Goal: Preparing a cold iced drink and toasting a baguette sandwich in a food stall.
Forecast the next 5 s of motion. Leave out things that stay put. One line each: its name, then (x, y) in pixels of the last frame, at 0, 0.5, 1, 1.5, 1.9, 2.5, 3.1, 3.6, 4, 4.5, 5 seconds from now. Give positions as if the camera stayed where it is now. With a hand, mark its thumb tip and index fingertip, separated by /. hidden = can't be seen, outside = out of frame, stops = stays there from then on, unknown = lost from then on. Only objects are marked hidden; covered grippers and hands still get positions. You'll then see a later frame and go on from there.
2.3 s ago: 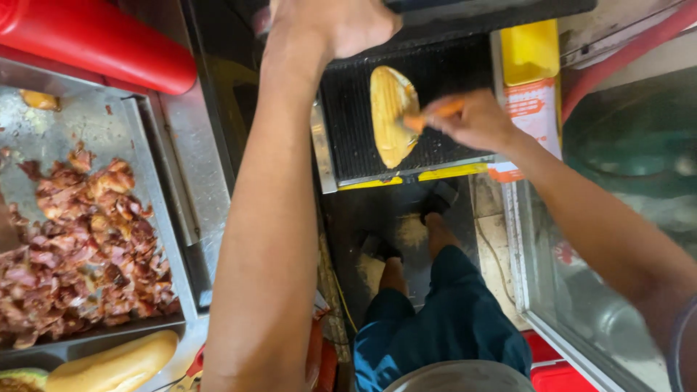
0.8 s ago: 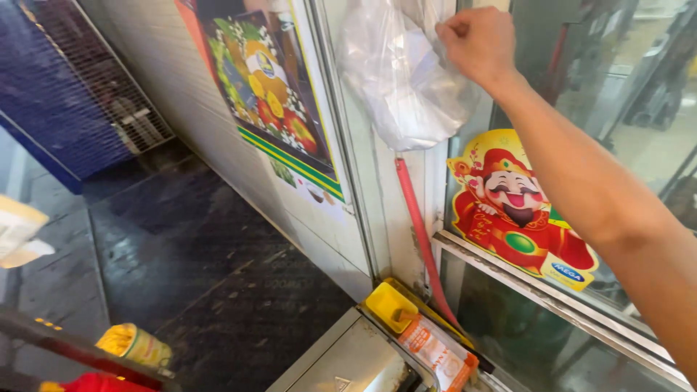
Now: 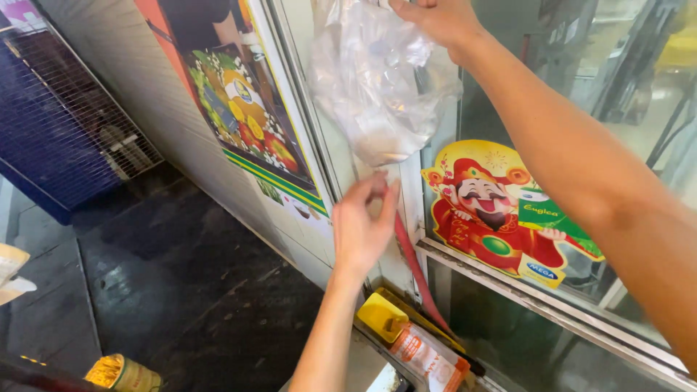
single clear plastic bag: hidden (371, 75) (353, 83) (282, 66) (199, 124) (334, 187) (381, 213) (355, 340) outside hidden hidden
bunch of clear plastic bags: (376, 85) (390, 97) (388, 108) (375, 106) (370, 100) (368, 102) (401, 87) (401, 87) hidden hidden hidden
left hand: (394, 190)/(385, 177) (371, 38)/(371, 54) (333, 56)/(336, 54) (189, 21)/(215, 31) (32, 105)/(72, 109) (376, 68)/(369, 88) (384, 138)/(362, 122) (322, 372)/(294, 366) outside unknown
right hand: (397, 4)/(429, 19) (402, 10)/(389, 10) (387, 50)/(380, 39) (394, 84)/(386, 71) (388, 91)/(389, 84) (351, 76)/(357, 70) (396, 185)/(383, 141) (355, 292)/(336, 294) outside unknown

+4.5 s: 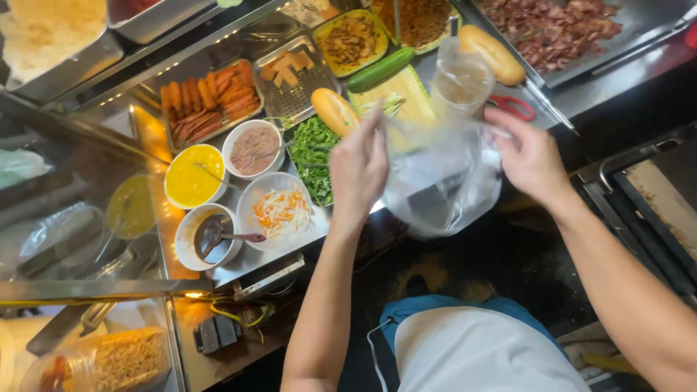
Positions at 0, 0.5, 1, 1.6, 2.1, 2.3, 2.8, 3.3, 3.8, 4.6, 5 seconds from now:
single clear plastic bag: (441, 174) (349, 113) stops
orange and white paper sandwich bag: outside outside outside outside outside outside outside outside outside (658, 243) (466, 247)
stack of orange and white paper bags: outside outside outside outside outside outside outside outside (694, 339) outside outside
left hand: (378, 134)/(380, 98) (373, 159)/(353, 138) (506, 153)/(501, 132) outside outside outside outside outside outside (692, 207)/(686, 204) (417, 220)/(426, 217)
right hand: (499, 143)/(489, 115) (422, 157)/(416, 134) (663, 254)/(673, 252) outside/(696, 371) outside outside outside outside outside (692, 217)/(696, 211) (445, 200)/(440, 199)

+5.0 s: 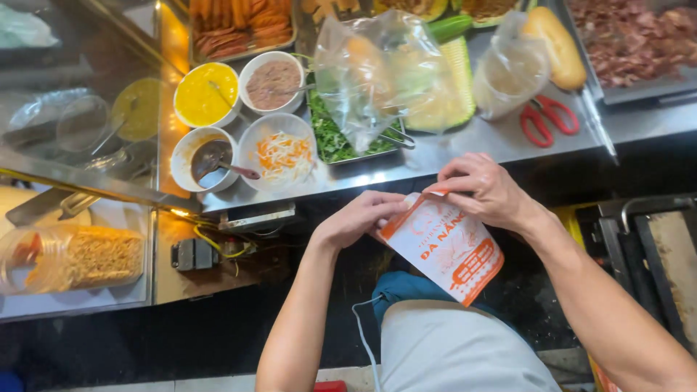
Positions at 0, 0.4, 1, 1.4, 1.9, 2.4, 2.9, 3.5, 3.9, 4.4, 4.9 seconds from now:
steel sandwich press lid: (673, 261) (673, 261) (673, 261) (673, 261) (673, 261) outside outside stops
orange and white paper sandwich bag: (443, 246) (361, 217) (428, 214) (583, 263) (599, 273) (586, 257) (588, 257) stops
metal tongs: (383, 133) (369, 131) (431, 157) (681, 235) outside (682, 325) outside outside outside outside outside
left hand: (402, 205)/(414, 204) (346, 221)/(349, 226) (407, 217)/(412, 217) (580, 258)/(563, 246) (608, 272)/(607, 259) (589, 246)/(595, 243) (591, 248)/(598, 242) (598, 255)/(599, 245) (600, 250)/(602, 245) (602, 258)/(607, 245) (596, 254)/(601, 245)
right hand: (437, 193)/(433, 190) (386, 146)/(387, 141) (461, 173)/(460, 177) outside/(696, 279) outside (655, 340)/(652, 337) (682, 343)/(676, 337) outside outside outside (681, 329)/(676, 321)

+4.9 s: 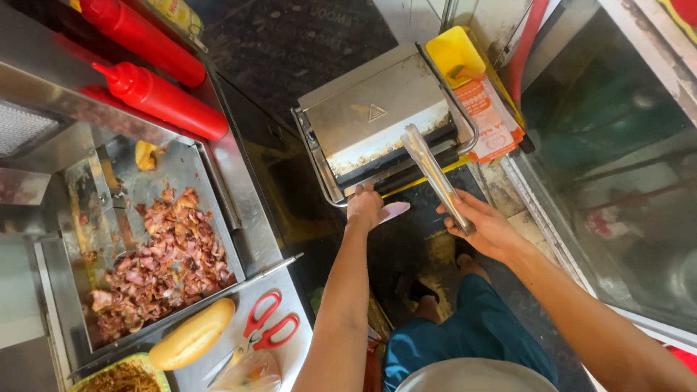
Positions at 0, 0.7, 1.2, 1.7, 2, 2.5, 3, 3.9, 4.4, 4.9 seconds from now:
steel sandwich press lid: (376, 113) (372, 87) (375, 66) (371, 68) (373, 80) (371, 122) (366, 126) (367, 125) (368, 123) (376, 119)
flattened toasted baguette: hidden (377, 143) (372, 127) (369, 124) (372, 127) hidden hidden hidden hidden hidden
orange and white paper sandwich bag: (392, 211) (350, 160) (339, 119) (339, 120) (349, 140) (385, 223) (380, 226) (376, 229) (379, 227) (401, 215)
metal tongs: (437, 179) (442, 206) (401, 168) (396, 172) (427, 182) (501, 246) (498, 249) hidden hidden hidden
left hand: (389, 215)/(378, 208) (331, 151)/(326, 146) (326, 117)/(321, 115) (328, 118)/(326, 112) (345, 141)/(339, 137) (380, 225)/(369, 219) (375, 229)/(369, 225) (376, 229)/(368, 225) (379, 229)/(370, 223) (393, 212)/(388, 208)
right hand: (454, 198)/(444, 191) (459, 215)/(450, 217) (411, 182)/(410, 179) (406, 184)/(406, 181) (440, 196)/(438, 197) (492, 258)/(500, 273) (489, 258)/(494, 273) unknown

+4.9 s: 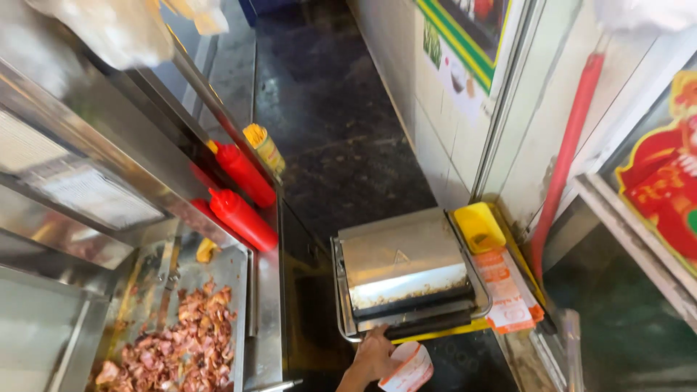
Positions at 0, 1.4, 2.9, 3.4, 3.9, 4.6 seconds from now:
steel sandwich press lid: (400, 259) hidden hidden hidden hidden (381, 286)
orange and white paper sandwich bag: (407, 368) outside hidden outside outside (413, 386)
metal tongs: hidden outside hidden hidden outside (434, 292)
left hand: (399, 363)/(395, 356) outside outside outside outside (408, 390)/(395, 391)

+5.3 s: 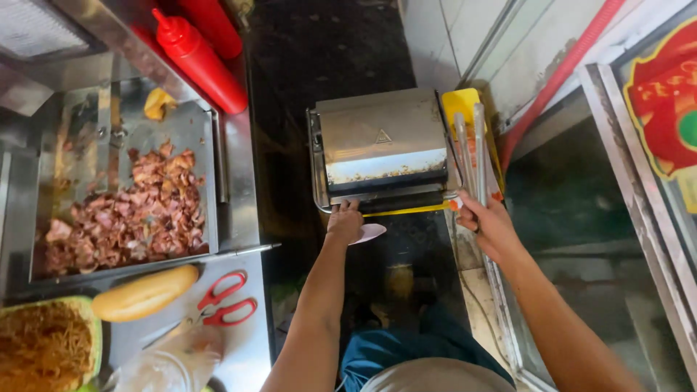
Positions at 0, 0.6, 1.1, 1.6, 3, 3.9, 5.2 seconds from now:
orange and white paper sandwich bag: (368, 232) (366, 231) (366, 229) (365, 229) (366, 229) (365, 229) (363, 218)
metal tongs: (472, 158) (425, 210) (418, 223) (422, 227) (422, 232) (424, 229) (420, 256)
left hand: (364, 233)/(358, 220) (360, 233)/(355, 227) (362, 233)/(353, 225) (362, 232)/(354, 224) (363, 232)/(356, 228) (363, 233)/(353, 222) (353, 214)/(349, 206)
right hand: (460, 189)/(468, 202) (440, 223)/(427, 232) (435, 240)/(428, 243) (438, 244)/(429, 246) (437, 248)/(426, 252) (440, 246)/(430, 252) (436, 267)/(426, 270)

